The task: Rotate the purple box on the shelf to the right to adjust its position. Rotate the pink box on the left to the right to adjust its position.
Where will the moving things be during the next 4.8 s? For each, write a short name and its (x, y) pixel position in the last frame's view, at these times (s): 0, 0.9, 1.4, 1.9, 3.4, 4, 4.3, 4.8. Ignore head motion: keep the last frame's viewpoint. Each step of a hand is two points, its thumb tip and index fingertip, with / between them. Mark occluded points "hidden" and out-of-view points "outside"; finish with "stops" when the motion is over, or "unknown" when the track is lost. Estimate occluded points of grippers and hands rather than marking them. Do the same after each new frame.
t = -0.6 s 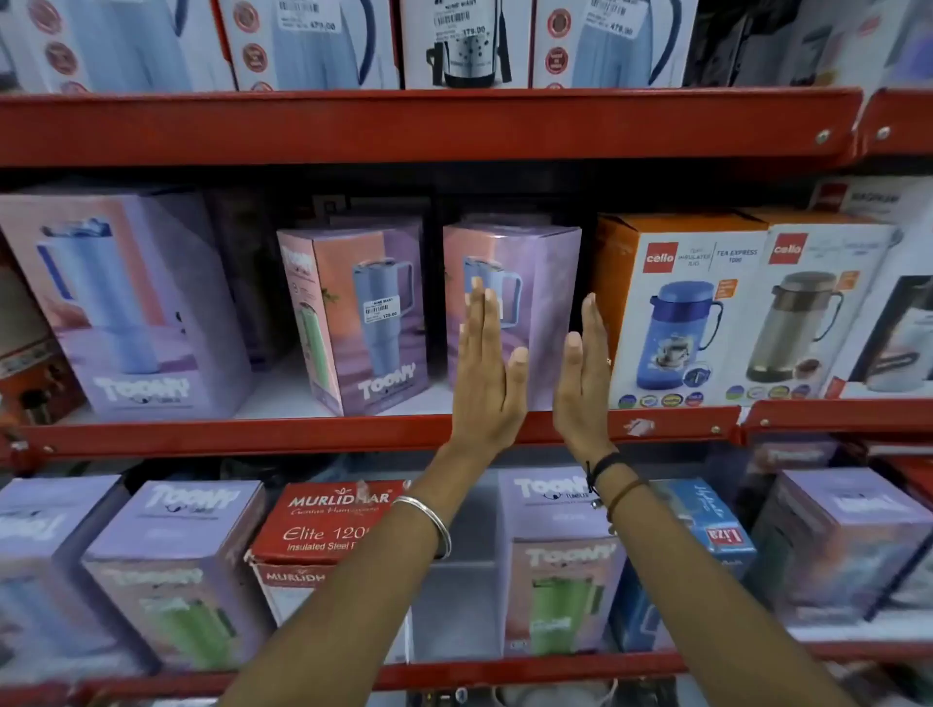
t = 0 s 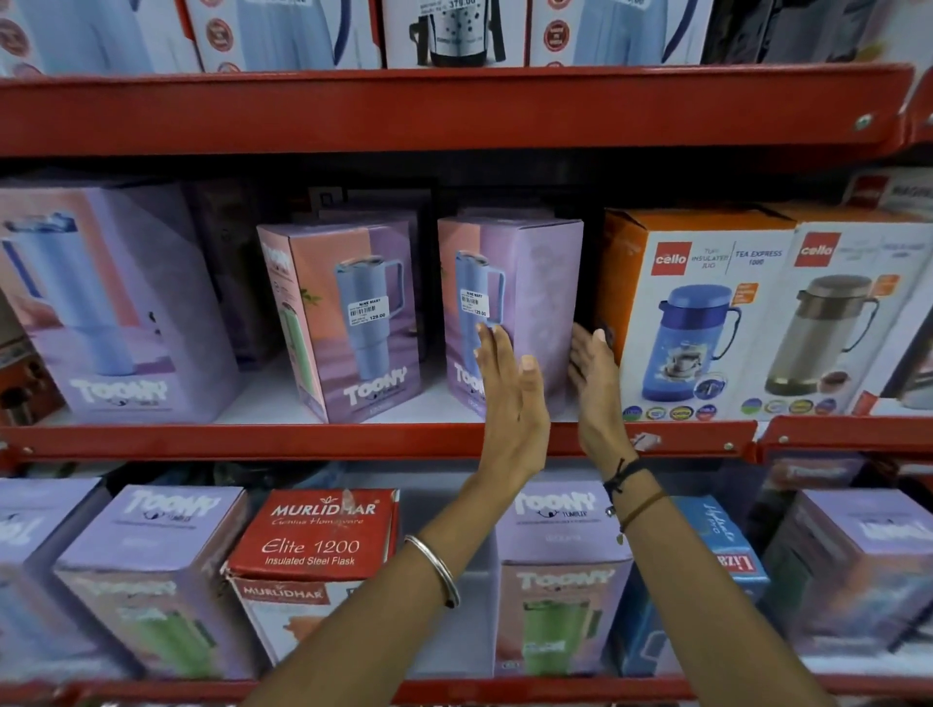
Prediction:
pink and purple Toony tumbler box: (344, 319) (344, 319) (344, 319) (344, 319) (324, 316) (343, 320) (351, 322) (350, 316)
left hand: (534, 354)/(495, 321) (446, 343)/(437, 312) (473, 344)/(464, 322) (436, 318)/(454, 309) (208, 322)/(291, 310) (224, 312)/(284, 294) (250, 284)/(317, 291) (220, 308)/(300, 301)
right hand: (592, 333)/(562, 321) (601, 323)/(570, 314) (608, 305)/(565, 305) (617, 325)/(574, 319) (357, 364)/(367, 331) (356, 374)/(388, 334) (269, 393)/(335, 348) (397, 347)/(408, 324)

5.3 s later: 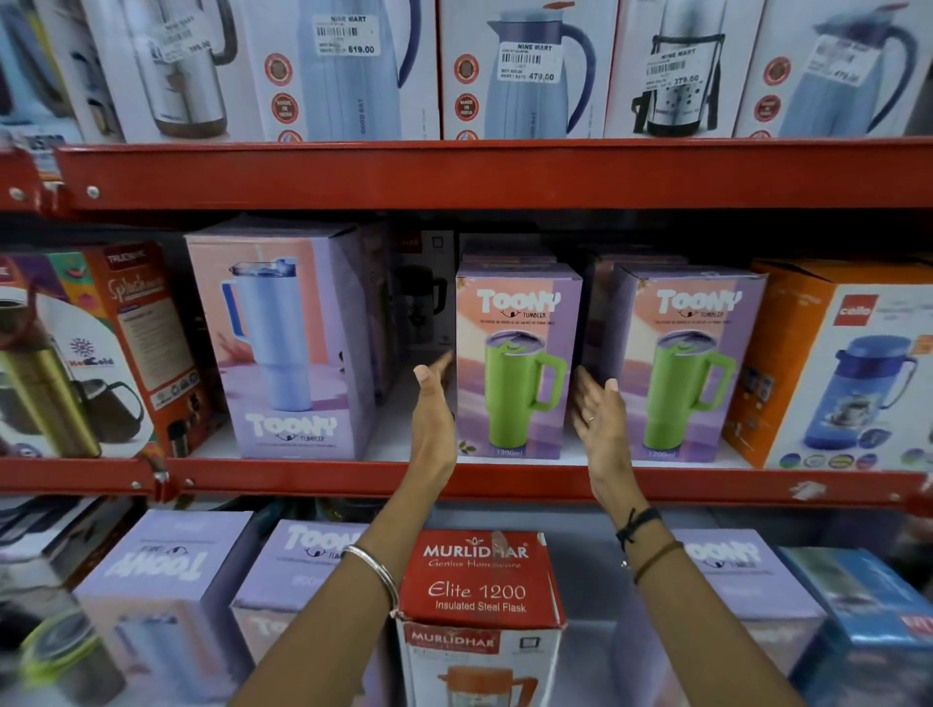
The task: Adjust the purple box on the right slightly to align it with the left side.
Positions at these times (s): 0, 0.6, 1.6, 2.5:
purple Toony tumbler box: (681, 363) (681, 363) (681, 363) (703, 373)
left hand: (421, 362)/(454, 345) (431, 399)/(461, 359) (629, 404)/(619, 374) (676, 401)/(658, 364)
right hand: (607, 371)/(574, 366) (609, 407)/(574, 396) (784, 401)/(765, 376) (805, 406)/(750, 394)

